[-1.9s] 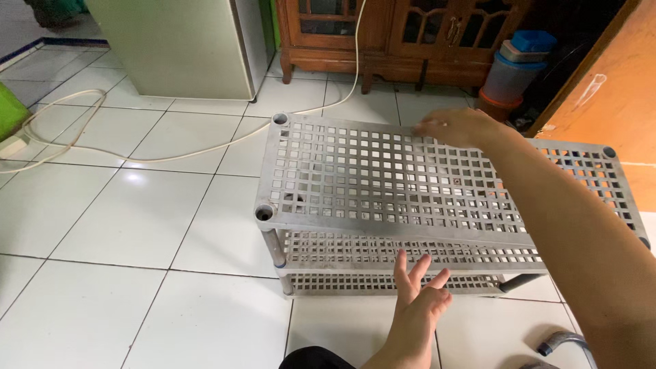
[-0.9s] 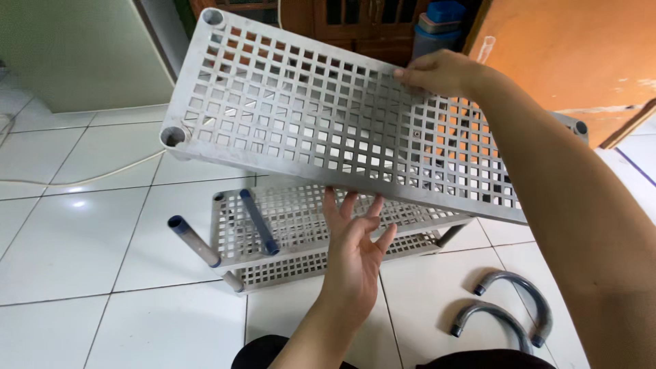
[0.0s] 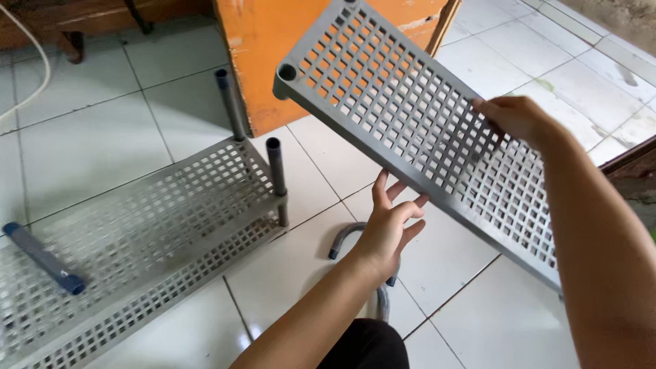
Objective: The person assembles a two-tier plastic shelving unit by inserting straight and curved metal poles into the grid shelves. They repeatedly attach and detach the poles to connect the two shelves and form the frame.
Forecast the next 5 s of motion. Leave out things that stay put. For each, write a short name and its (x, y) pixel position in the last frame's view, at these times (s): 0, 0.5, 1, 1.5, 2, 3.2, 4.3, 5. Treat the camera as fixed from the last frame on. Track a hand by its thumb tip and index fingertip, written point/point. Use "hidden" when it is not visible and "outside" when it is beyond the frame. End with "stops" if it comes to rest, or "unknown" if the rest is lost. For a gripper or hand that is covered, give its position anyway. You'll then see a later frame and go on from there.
gray plastic grid shelf: (443, 144) (431, 217) (434, 226) stops
straight gray pole with blue ends: (44, 258) (44, 258) (44, 258) (44, 258) (114, 197) (343, 210) (329, 233) (329, 233)
straight gray pole with blue ends: (277, 167) (277, 167) (277, 167) (277, 167) (277, 167) (277, 167) (273, 164) (271, 153)
left hand: (415, 214)/(388, 170) (399, 243)/(398, 220) (404, 244)/(404, 234) (313, 222)/(310, 220) (141, 204)/(89, 202) (341, 240)/(337, 220) (283, 181)/(264, 160) (286, 171)/(274, 157)
right hand: (472, 104)/(479, 114) (451, 192)/(456, 198) (445, 202)/(450, 208) (424, 185)/(434, 174) (354, 154)/(361, 136) (343, 231)/(351, 213) (280, 197)/(283, 171) (279, 181)/(274, 163)

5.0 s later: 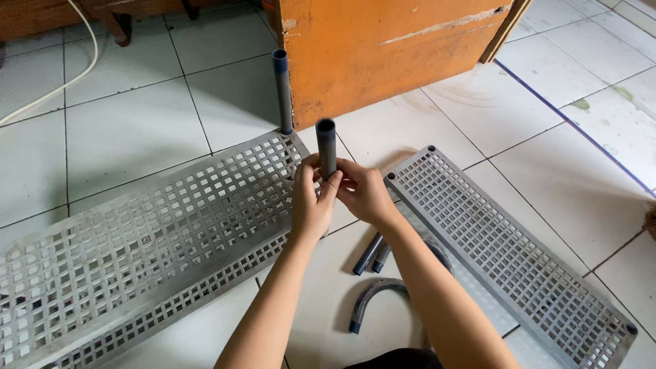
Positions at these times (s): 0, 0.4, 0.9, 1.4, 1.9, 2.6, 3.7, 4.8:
straight gray pole with blue ends: (327, 152) (380, 156) (367, 232) (363, 237) stops
straight gray pole with blue ends: (283, 92) (283, 92) (283, 92) (283, 92) (274, 93) (300, 68) (378, 237) (365, 247)
left hand: (338, 173)/(326, 156) (360, 199)/(359, 172) (350, 258)/(354, 240) (365, 246)/(369, 227) (284, 138)/(266, 110) (315, 118)/(306, 112) (372, 285)/(370, 250) (136, 367)/(87, 347)
right hand: (328, 183)/(324, 162) (362, 183)/(365, 169) (357, 246)/(368, 221) (376, 199)/(387, 186) (279, 122)/(291, 97) (304, 104)/(306, 72) (376, 247)/(396, 229) (203, 285)/(203, 257)

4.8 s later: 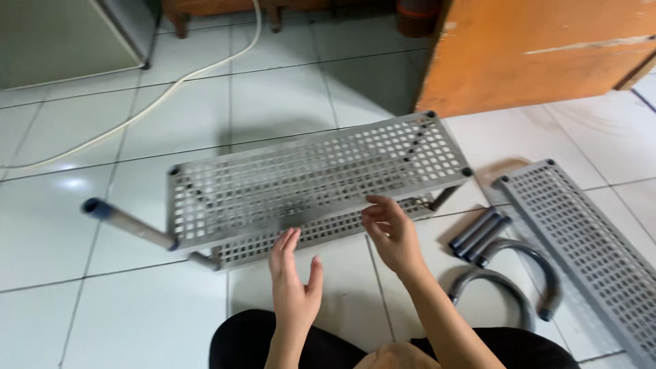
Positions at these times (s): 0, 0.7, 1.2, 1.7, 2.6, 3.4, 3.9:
straight gray pole with blue ends: (130, 224) (149, 210) (122, 201) (290, 173) (513, 266) (524, 287) (524, 287)
left hand: (316, 259)/(295, 232) (187, 238)/(183, 224) (184, 228)/(165, 225) (297, 210)/(285, 203) (483, 301)/(479, 274) (423, 261)/(417, 235) (416, 264)/(413, 236)
right hand: (364, 220)/(367, 200) (157, 236)/(178, 225) (154, 229)/(161, 218) (283, 201)/(294, 188) (515, 288)/(506, 272) (450, 228)/(459, 209) (438, 199)/(440, 193)

